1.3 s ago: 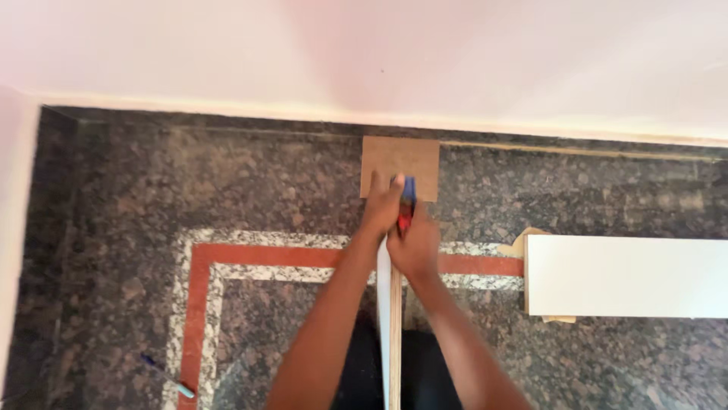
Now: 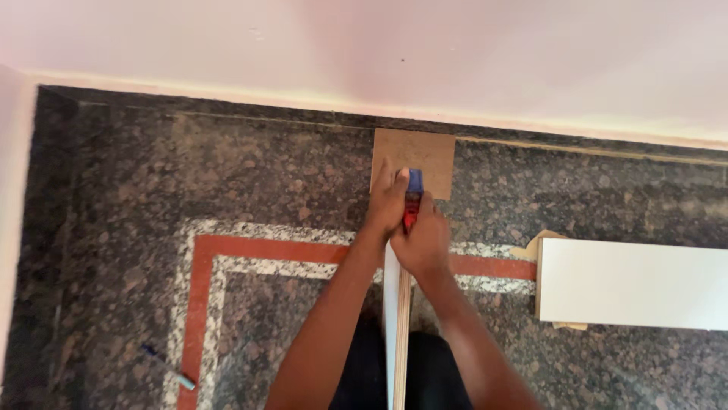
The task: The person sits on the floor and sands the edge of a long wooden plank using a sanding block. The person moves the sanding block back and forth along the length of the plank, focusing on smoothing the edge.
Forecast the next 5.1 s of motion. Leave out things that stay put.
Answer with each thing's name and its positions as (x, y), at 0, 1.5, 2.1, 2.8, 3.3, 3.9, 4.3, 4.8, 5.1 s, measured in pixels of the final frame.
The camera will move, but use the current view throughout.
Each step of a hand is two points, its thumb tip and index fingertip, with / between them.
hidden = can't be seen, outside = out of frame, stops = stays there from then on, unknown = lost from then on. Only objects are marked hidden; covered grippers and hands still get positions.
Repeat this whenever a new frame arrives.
blue and red sanding block: (413, 203) (415, 219) (417, 206) (421, 216) (419, 252) (413, 280) (411, 254) (408, 189) (402, 331)
left hand: (403, 173)/(388, 160) (404, 191)/(400, 177) (413, 171)/(414, 170) (414, 183)/(407, 178) (409, 217)/(391, 194) (403, 244)/(386, 219) (401, 215)/(383, 189) (398, 148)/(379, 133) (391, 292)/(379, 263)
right hand: (401, 221)/(419, 199) (396, 236)/(417, 211) (403, 213)/(420, 200) (406, 227)/(421, 216) (404, 267)/(422, 240) (404, 294)/(416, 266) (401, 270)/(418, 239) (398, 202)/(411, 185) (388, 340)/(416, 301)

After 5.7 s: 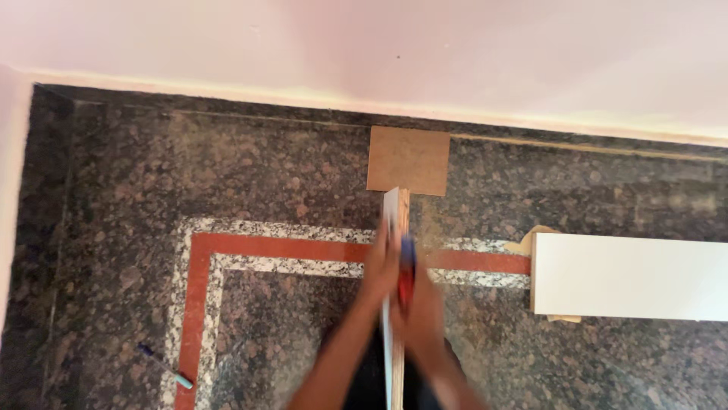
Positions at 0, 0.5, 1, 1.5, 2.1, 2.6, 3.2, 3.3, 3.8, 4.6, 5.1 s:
blue and red sanding block: (406, 276) (411, 173) (413, 264) (410, 348) (437, 250) (467, 345) outside outside (400, 385) (406, 322) (402, 373)
left hand: (398, 231)/(386, 208) (402, 134)/(383, 125) (403, 225)/(385, 202) (401, 310)/(384, 273) (401, 258)/(379, 224) (408, 381)/(383, 329) (392, 382)/(381, 352) (404, 403)/(376, 366) (404, 348)/(380, 319) (415, 277)/(397, 267) (406, 329)/(386, 307)
right hand: (397, 289)/(411, 253) (399, 180)/(411, 165) (398, 276)/(422, 244) (395, 364)/(423, 322) (428, 255)/(438, 239) (463, 349)/(464, 337) outside/(424, 401) outside (390, 405)/(415, 361) (396, 336)/(412, 313) (392, 392)/(413, 358)

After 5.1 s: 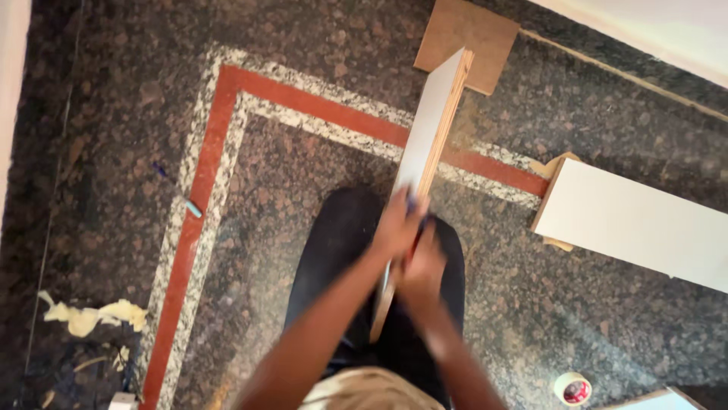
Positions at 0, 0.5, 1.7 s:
blue and red sanding block: (412, 236) (389, 304) (391, 313)
left hand: (426, 200)/(409, 180) (398, 281)/(384, 256) (405, 275)/(392, 258)
right hand: (399, 249)/(429, 222) (376, 328)/(405, 296) (383, 319)/(410, 292)

